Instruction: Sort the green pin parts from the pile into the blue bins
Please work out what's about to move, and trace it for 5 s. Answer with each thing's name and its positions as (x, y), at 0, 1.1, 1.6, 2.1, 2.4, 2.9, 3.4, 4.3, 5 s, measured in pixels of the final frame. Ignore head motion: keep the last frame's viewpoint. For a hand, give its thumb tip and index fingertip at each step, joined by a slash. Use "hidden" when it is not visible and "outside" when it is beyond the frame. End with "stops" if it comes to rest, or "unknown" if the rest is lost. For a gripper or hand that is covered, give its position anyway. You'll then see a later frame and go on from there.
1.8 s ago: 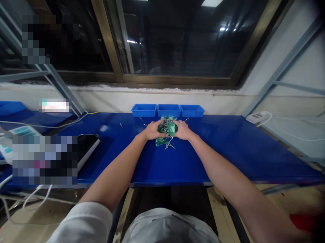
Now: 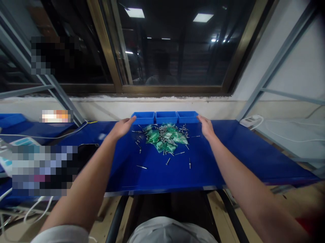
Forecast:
right hand: (200, 117)/(196, 116) (186, 154)/(193, 132) (180, 130)/(187, 122) (168, 127)/(173, 126) (174, 134)/(179, 126) (166, 147)/(168, 126) (164, 128)/(168, 121) (170, 125)/(168, 124) (167, 126)/(169, 122)

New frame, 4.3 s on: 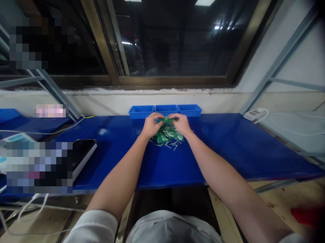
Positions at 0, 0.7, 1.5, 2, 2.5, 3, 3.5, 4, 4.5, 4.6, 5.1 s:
small green bagged part: (167, 122) (164, 116) (153, 110) hidden hidden hidden hidden hidden hidden hidden hidden
small green bagged part: hidden hidden hidden hidden (163, 123) (163, 120) (166, 118) (165, 121) (167, 116) stops
left hand: (164, 121)/(164, 117) (163, 119)/(162, 111) (150, 111)/(150, 110) (154, 119)/(154, 115) (164, 128)/(162, 123) (159, 117)/(161, 116) (162, 117)/(162, 117) (161, 115)/(161, 114) (163, 116)/(163, 115) (162, 117)/(163, 114) (161, 119)/(164, 118)
right hand: (170, 120)/(168, 118) (167, 120)/(170, 116) (171, 119)/(172, 116) (172, 122)/(171, 120) (169, 124)/(168, 124) (167, 124)/(166, 116) (169, 118)/(172, 120) (170, 116)/(171, 119) (173, 113)/(173, 117) (172, 114)/(172, 115) (176, 121)/(172, 115)

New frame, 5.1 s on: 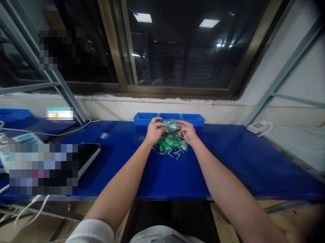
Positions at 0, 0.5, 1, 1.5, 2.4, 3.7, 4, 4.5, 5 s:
small green bagged part: (171, 126) (171, 129) (151, 113) hidden hidden hidden hidden hidden hidden
small green bagged part: hidden hidden hidden hidden (173, 124) (171, 125) (170, 122) (170, 124) (162, 120)
left hand: (165, 127)/(168, 126) (167, 126)/(166, 120) (153, 119)/(149, 112) (158, 124)/(152, 115) (169, 117)/(168, 115) (167, 124)/(168, 122) (164, 124)/(168, 123) (168, 123)/(168, 117) (159, 120)/(162, 121)
right hand: (180, 129)/(175, 123) (174, 125)/(175, 128) (173, 130)/(173, 130) (166, 145)/(165, 133) (175, 118)/(175, 120) (174, 124)/(174, 121) (175, 126)/(174, 119) (174, 121)/(176, 127) (176, 120)/(176, 126)

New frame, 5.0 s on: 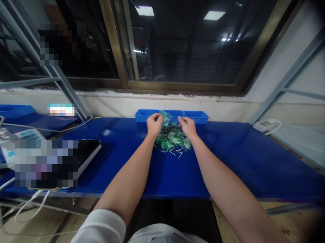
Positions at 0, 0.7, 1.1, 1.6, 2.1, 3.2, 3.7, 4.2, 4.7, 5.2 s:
small green bagged part: (165, 117) (154, 115) (148, 115) (148, 115) (148, 115) (148, 115) (148, 115) hidden hidden hidden
small green bagged part: hidden hidden hidden hidden (170, 127) (170, 121) (172, 122) (161, 125) (155, 120) (150, 114)
left hand: (161, 117)/(164, 118) (159, 120)/(156, 112) (169, 127)/(173, 126) (167, 129)/(173, 127) (168, 125)/(171, 123) (168, 124)/(170, 123) (171, 122)/(169, 116) (157, 119)/(160, 121) (157, 119)/(152, 109) (164, 129)/(167, 127)
right hand: (179, 117)/(179, 123) (172, 126)/(174, 125) (169, 133)/(170, 132) (169, 132)/(171, 131) (172, 127)/(172, 127) (174, 125)/(173, 123) (173, 122)/(175, 120) (175, 122)/(175, 123) (174, 124)/(174, 126) (180, 126)/(178, 125)

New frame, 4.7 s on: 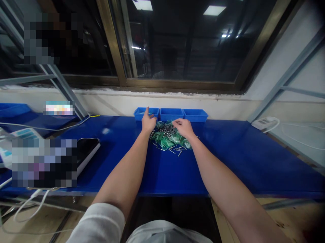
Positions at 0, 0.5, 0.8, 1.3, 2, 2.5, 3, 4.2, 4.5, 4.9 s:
small green bagged part: (154, 118) (148, 113) (148, 113) (148, 113) hidden hidden hidden hidden hidden hidden
small green bagged part: hidden hidden hidden (171, 125) (173, 126) (171, 123) (171, 122) (160, 124) (151, 109) (151, 113)
left hand: (156, 117)/(150, 107) (163, 127)/(166, 125) (166, 130)/(168, 130) (165, 129)/(167, 129) (169, 125)/(170, 123) (169, 123)/(168, 122) (167, 125)/(167, 118) (157, 117)/(158, 119) (149, 113)/(149, 107) (154, 118)/(150, 109)

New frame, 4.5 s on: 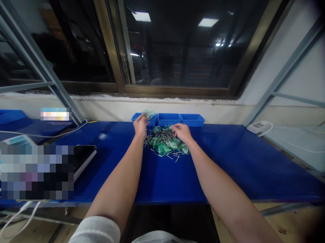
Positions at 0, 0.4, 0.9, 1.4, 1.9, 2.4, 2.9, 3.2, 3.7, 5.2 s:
small green bagged part: hidden hidden hidden (170, 131) (171, 126) (168, 126) (170, 127) (161, 128) hidden hidden
left hand: (147, 118)/(147, 112) (152, 122)/(149, 114) (166, 132)/(166, 131) (168, 135)/(168, 134) (169, 131)/(169, 126) (166, 128)/(167, 125) (168, 130)/(168, 122) (160, 123)/(161, 126) (158, 124)/(153, 113) (168, 126)/(165, 120)
right hand: (172, 125)/(172, 128) (173, 128)/(172, 129) (175, 137)/(176, 135) (171, 144)/(172, 136) (169, 130)/(171, 126) (171, 127)/(171, 126) (171, 126)/(172, 127) (171, 125)/(172, 126) (172, 125)/(173, 126) (173, 121)/(175, 124)

